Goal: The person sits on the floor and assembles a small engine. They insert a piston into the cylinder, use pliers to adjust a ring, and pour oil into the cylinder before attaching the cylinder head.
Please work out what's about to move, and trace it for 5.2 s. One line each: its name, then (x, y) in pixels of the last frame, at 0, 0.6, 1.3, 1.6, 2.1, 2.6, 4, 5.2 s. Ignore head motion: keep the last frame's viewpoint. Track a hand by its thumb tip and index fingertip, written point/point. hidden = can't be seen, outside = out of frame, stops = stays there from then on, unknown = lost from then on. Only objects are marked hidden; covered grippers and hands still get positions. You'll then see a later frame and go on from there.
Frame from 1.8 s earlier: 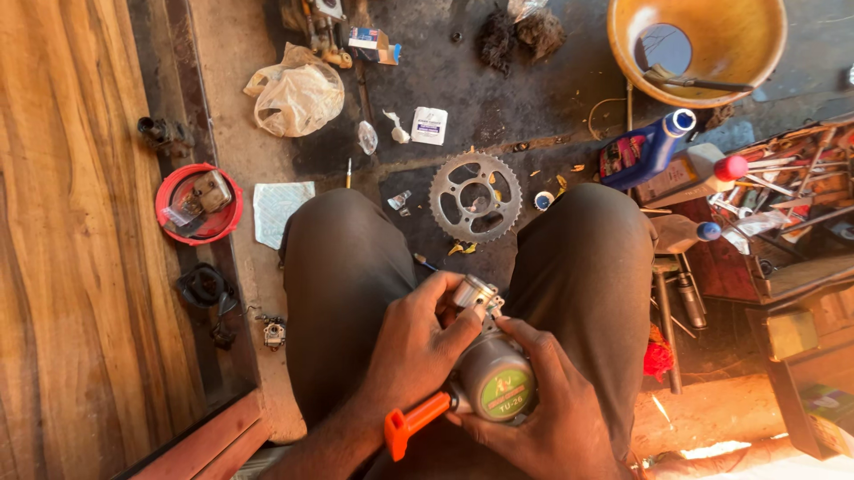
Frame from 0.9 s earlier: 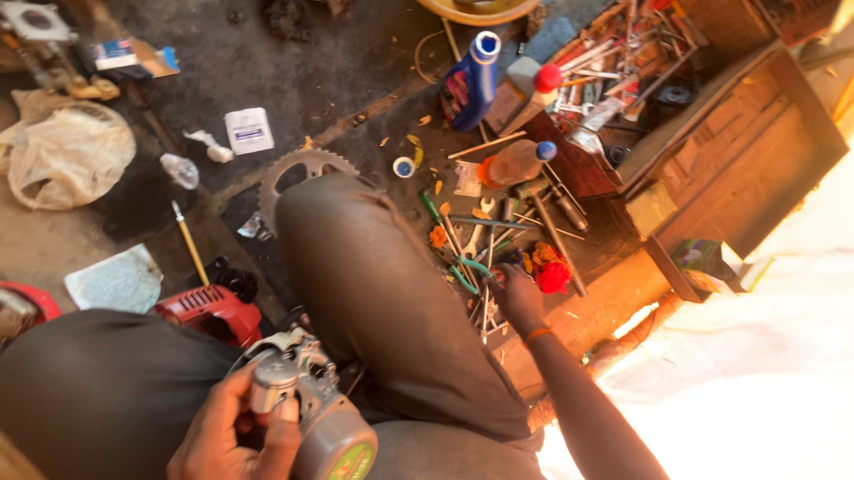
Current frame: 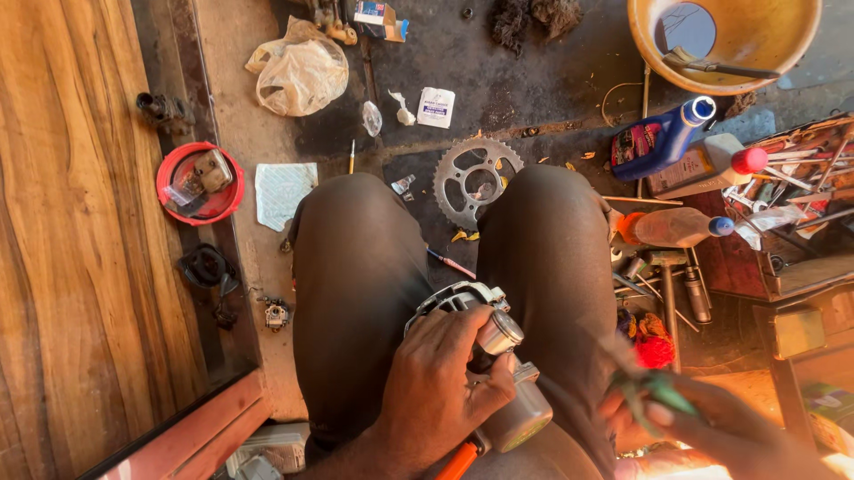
small engine with piston and orange pull handle: (483, 367) (471, 371) (469, 378) (466, 377) (468, 374) (463, 375) (468, 372) (472, 375)
green-handled needle-nose pliers: (646, 387) (594, 408) (601, 415) (599, 412) (600, 411) (600, 406) (561, 394) (542, 389)
left hand: (509, 360)/(491, 314) (502, 370)/(484, 316) (502, 382)/(484, 324) (502, 382)/(481, 324) (504, 377)/(483, 320) (498, 374)/(478, 319) (471, 347)/(458, 317) (477, 348)/(464, 319)
right hand: (659, 416)/(642, 407) (618, 427)/(615, 453) (629, 432)/(641, 444) (629, 425)/(639, 433) (638, 422)/(644, 434) (611, 427)/(630, 445) (610, 405)/(599, 443) (582, 385)/(586, 434)

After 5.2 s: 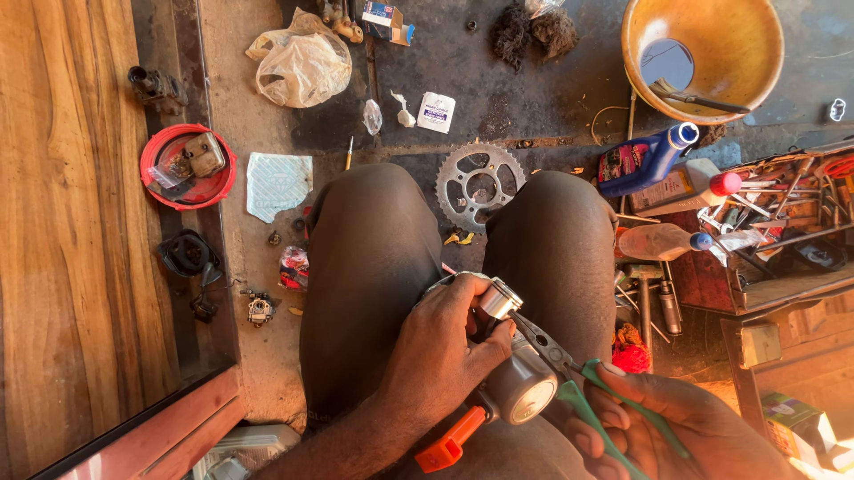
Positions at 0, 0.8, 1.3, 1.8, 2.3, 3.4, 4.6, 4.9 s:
small engine with piston and orange pull handle: (504, 357) (495, 351) (498, 352) (495, 354) (497, 358) (492, 355) (502, 312) (511, 318)
green-handled needle-nose pliers: (571, 372) (554, 373) (554, 375) (550, 377) (571, 366) hidden hidden hidden
left hand: (511, 330)/(496, 303) (501, 326)/(486, 295) (504, 326)/(492, 296) (504, 327)/(493, 299) (502, 331)/(488, 301) (493, 341)/(483, 296) (491, 252)/(487, 251) (502, 257)/(499, 250)
right hand: (611, 368)/(617, 414) (599, 375)/(585, 410) (596, 379)/(590, 420) (590, 378)/(591, 423) (591, 395)/(592, 386) (582, 309)/(576, 321) (489, 362)/(526, 265) (510, 368)/(547, 268)

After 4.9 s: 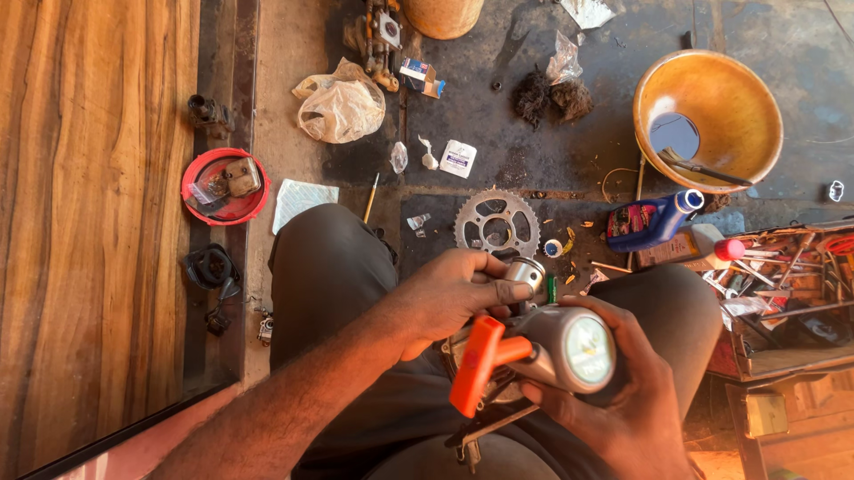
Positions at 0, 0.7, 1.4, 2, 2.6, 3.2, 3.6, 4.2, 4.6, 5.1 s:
small engine with piston and orange pull handle: (531, 347) (543, 357) (555, 356) (583, 338) (544, 320) (545, 287) (536, 287) (537, 203) (525, 217) (514, 231)
left hand: (526, 289)/(521, 286) (531, 297)/(522, 293) (547, 314)/(545, 287) (571, 374)/(595, 304) (540, 286)/(538, 258) (526, 262)/(529, 250) (526, 268)/(523, 251) (549, 205)/(547, 177) (534, 223)/(534, 198) (542, 250)/(542, 225)
right hand: (528, 392)/(566, 303) (545, 405)/(575, 311) (530, 396)/(591, 330) (555, 399)/(596, 395) (544, 362)/(575, 306) (540, 323)/(579, 270) (531, 327)/(566, 262) (519, 238)/(562, 208) (509, 253)/(544, 223) (518, 260)/(535, 245)

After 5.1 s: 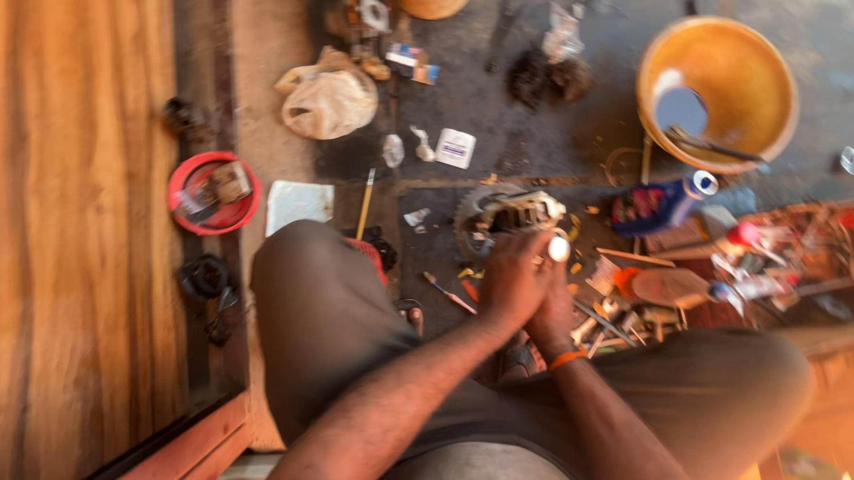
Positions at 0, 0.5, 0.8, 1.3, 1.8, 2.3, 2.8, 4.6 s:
left hand: (549, 258)/(549, 232) (529, 255)/(528, 225) (539, 250)/(542, 220) (551, 248)/(557, 217) (553, 267)/(560, 238) (552, 255)/(549, 220) (543, 253)/(541, 222) (367, 263)/(310, 210)
right hand: (524, 265)/(540, 247) (509, 273)/(533, 256) (509, 276)/(539, 247) (518, 268)/(547, 249) (521, 283)/(531, 263) (516, 271)/(533, 250) (507, 276)/(517, 259) outside

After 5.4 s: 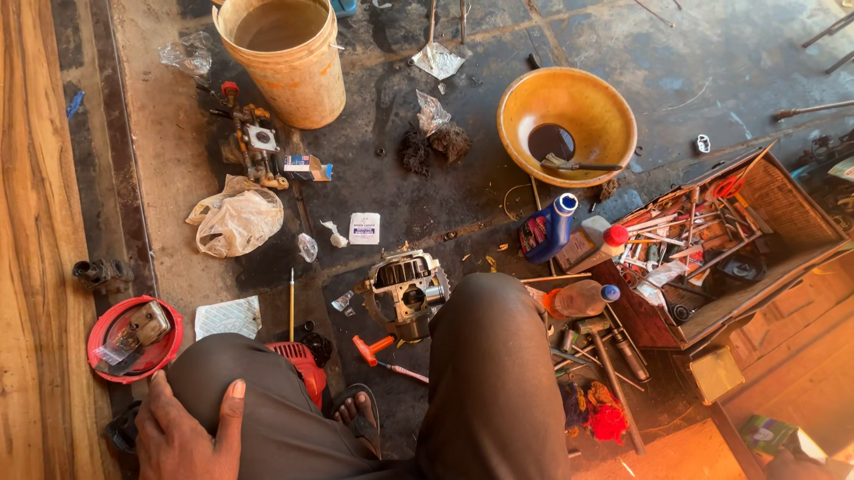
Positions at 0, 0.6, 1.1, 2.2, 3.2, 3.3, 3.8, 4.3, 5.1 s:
small green cardboard box: (781, 441) (781, 441) (781, 441) (421, 315) (339, 208) stops
finned metal engine cylinder: hidden hidden hidden (423, 338) (374, 326) (371, 326) (368, 337) (398, 361) (71, 379)
thin cylinder gasket: hidden hidden hidden (448, 340) hidden hidden (385, 351) (439, 321) (502, 287)
small clear plastic parts packet: hidden hidden hidden hidden (391, 317) (388, 318) (423, 309) (426, 309) (32, 327)
left hand: (242, 391)/(151, 376) (236, 391)/(143, 378) (229, 394)/(134, 376) (308, 344)/(324, 314) (356, 278)/(394, 295) (352, 277)/(392, 294) (366, 291)/(407, 294) (409, 319)/(428, 321) (35, 354)/(53, 345)
right hand: (744, 409)/(750, 404) (695, 401)/(702, 388) (689, 399)/(699, 379) (464, 372)/(466, 338) (384, 362)/(389, 330) (380, 359)/(385, 331) (462, 308)/(452, 297) (463, 311)/(454, 296) (524, 290)/(514, 284)

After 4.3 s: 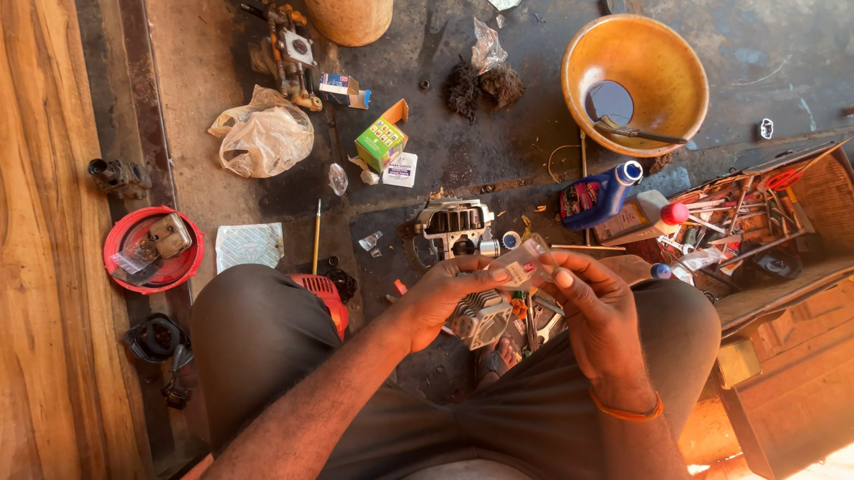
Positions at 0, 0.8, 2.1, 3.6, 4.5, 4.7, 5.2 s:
finned metal engine cylinder: (480, 317) (110, 287) (351, 258) (444, 304) (449, 304) (448, 302) (444, 292)
thin cylinder gasket: (524, 281) (579, 252) (518, 237) (485, 265) (475, 256) (472, 253) (463, 252)
small clear plastic parts packet: (518, 265) (67, 225) hidden hidden hidden hidden hidden
left hand: (502, 275)/(514, 278) (72, 256)/(89, 248) (348, 187)/(382, 206) (464, 262)/(461, 268) (463, 257)/(457, 261) (460, 253)/(454, 260) (448, 252)/(443, 257)
right hand: (564, 274)/(551, 256) (606, 259)/(593, 251) (548, 248)/(542, 241) (518, 258)/(513, 254) (498, 256)/(492, 255) (494, 258)/(488, 256) (484, 260)/(482, 258)

